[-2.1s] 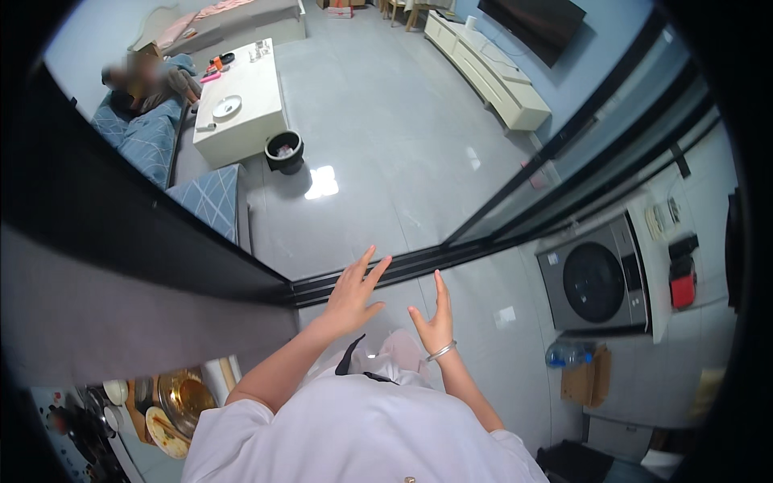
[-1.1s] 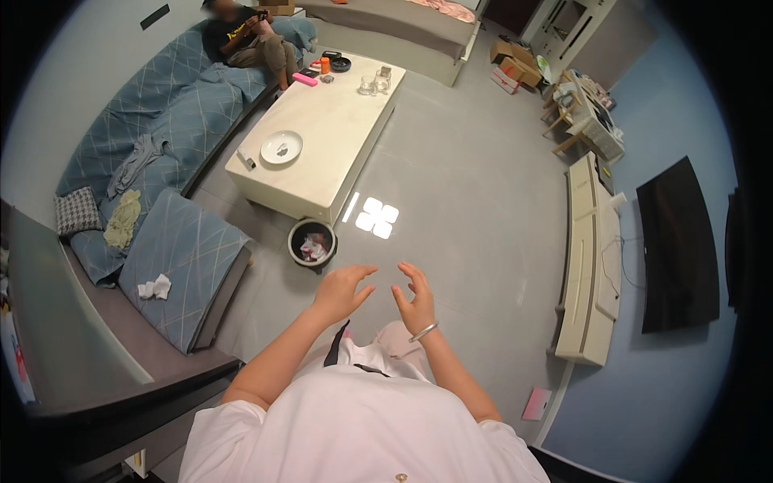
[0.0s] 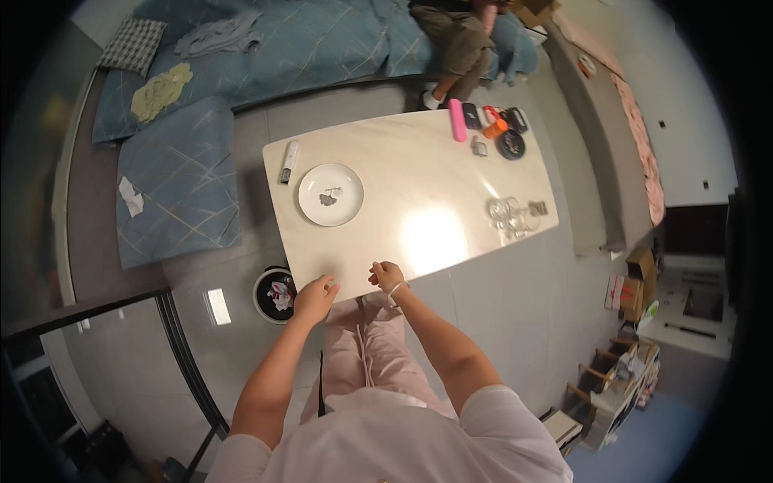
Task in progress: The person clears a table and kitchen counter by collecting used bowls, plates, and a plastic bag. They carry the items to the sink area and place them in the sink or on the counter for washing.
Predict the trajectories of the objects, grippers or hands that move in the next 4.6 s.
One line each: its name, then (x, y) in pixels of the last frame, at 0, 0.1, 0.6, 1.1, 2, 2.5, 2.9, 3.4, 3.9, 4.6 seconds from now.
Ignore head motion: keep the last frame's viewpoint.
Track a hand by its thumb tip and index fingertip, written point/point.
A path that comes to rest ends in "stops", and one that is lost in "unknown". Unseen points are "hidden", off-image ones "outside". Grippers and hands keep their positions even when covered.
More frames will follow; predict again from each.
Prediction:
white plate with leaf print: (331, 194) (331, 194) (331, 191) (329, 212) (177, 432) (112, 426) (80, 413) (47, 368) (29, 327) (17, 260)
left hand: (337, 288)/(331, 280) (338, 285)/(331, 277) (344, 291)/(337, 287) (322, 291)/(315, 288) (194, 441)/(205, 439) (133, 437)/(141, 436) (101, 426)/(107, 425) (58, 379)/(63, 381) (36, 337)/(41, 339) (19, 257)/(22, 260)
right hand: (374, 262)/(371, 273) (365, 244)/(363, 257) (351, 215)/(347, 226) (358, 233)/(362, 246) (204, 393)/(218, 393) (121, 396)/(130, 397) (86, 390)/(93, 391) (60, 359)/(66, 365) (40, 321)/(45, 328) (28, 270)/(30, 275)

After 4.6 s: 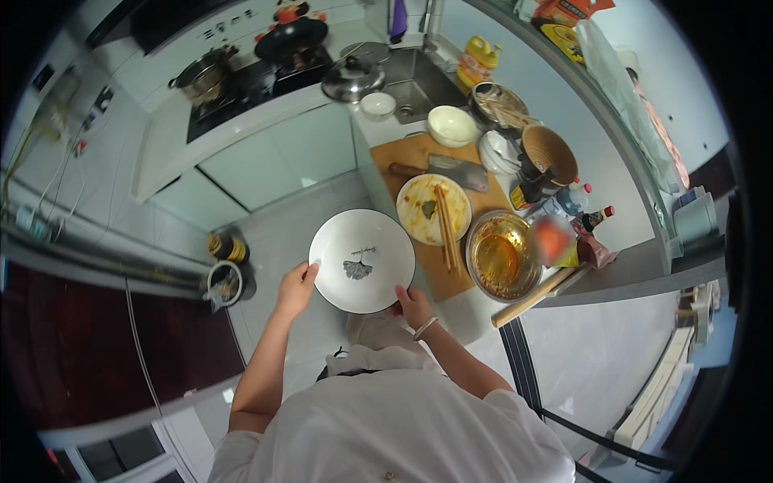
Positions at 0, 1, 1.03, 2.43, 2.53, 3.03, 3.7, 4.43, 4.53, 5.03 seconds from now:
white plate with leaf print: (361, 261) (430, 178) (432, 180) (454, 161) (453, 161) (450, 165) (449, 154) stops
left hand: (316, 266)/(314, 276) (432, 136)/(431, 138) (433, 138)/(433, 140) (430, 120)/(427, 125) (427, 119)/(424, 122) (400, 113)/(403, 114) (369, 110)/(373, 111) (294, 85)/(306, 91) (297, 74)/(309, 80) (296, 77)/(298, 82)
right hand: (397, 285)/(392, 300) (411, 226)/(396, 230) (411, 226)/(396, 230) (436, 195)/(421, 196) (435, 195)/(423, 195) (435, 203)/(424, 199) (422, 188)/(409, 183) (369, 114)/(370, 109) (359, 107)/(359, 102) (350, 96)/(350, 94)

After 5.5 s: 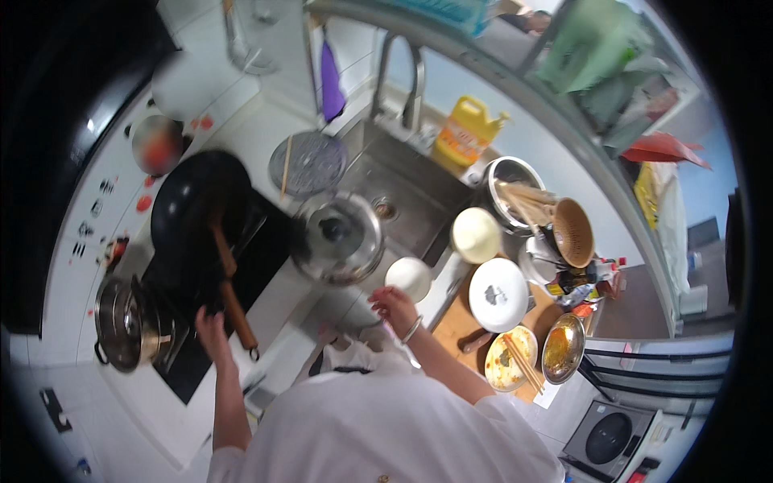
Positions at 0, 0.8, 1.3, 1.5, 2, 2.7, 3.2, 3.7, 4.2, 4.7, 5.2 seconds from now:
perforated metal steamer tray: (308, 164) (308, 164) (308, 164) (308, 164) (306, 164) (265, 152) stops
steel pot lid with black knob: (337, 237) (337, 237) (337, 237) (337, 237) (337, 237) (337, 237) (337, 237) (337, 237) (337, 240) (338, 236) (327, 181)
left hand: (222, 315)/(209, 304) (295, 260)/(284, 240) (314, 252)/(311, 234) (327, 217)/(324, 204) (335, 177)/(326, 169) (313, 158)/(305, 142) (349, 212)/(357, 193) (336, 246)/(355, 222) (321, 238)/(330, 220) (330, 234)/(333, 222) (307, 170)/(302, 166)
right hand: (380, 294)/(376, 293) (408, 295)/(404, 292) (415, 294)/(413, 291) (422, 291)/(420, 289) (438, 289)/(435, 286) (424, 274)/(422, 272) (430, 273)/(428, 272) (441, 284)/(439, 282) unknown

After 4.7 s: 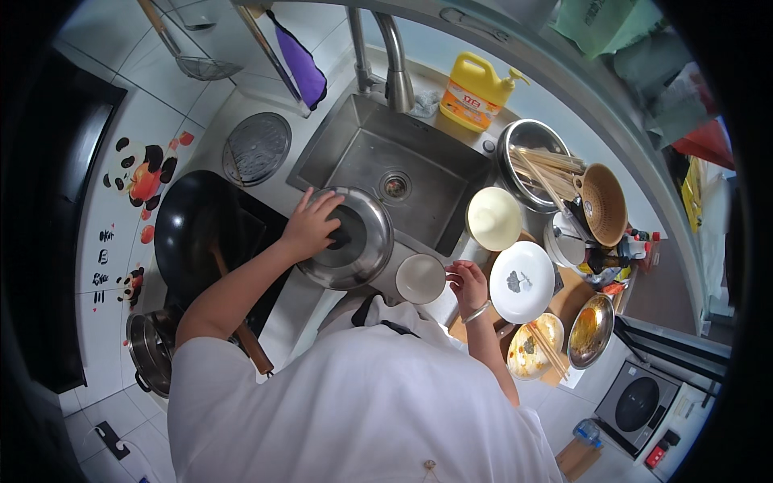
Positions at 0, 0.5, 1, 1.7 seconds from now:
steel pot lid with black knob: (343, 238) (321, 181) (283, 160) (270, 157)
left hand: (332, 240)/(334, 228) (294, 176)/(288, 172) (264, 146)/(258, 141) (267, 142)/(256, 126)
right hand: (459, 266)/(456, 263) (418, 240)/(414, 239) (417, 239)/(413, 236) (446, 286)/(455, 276)

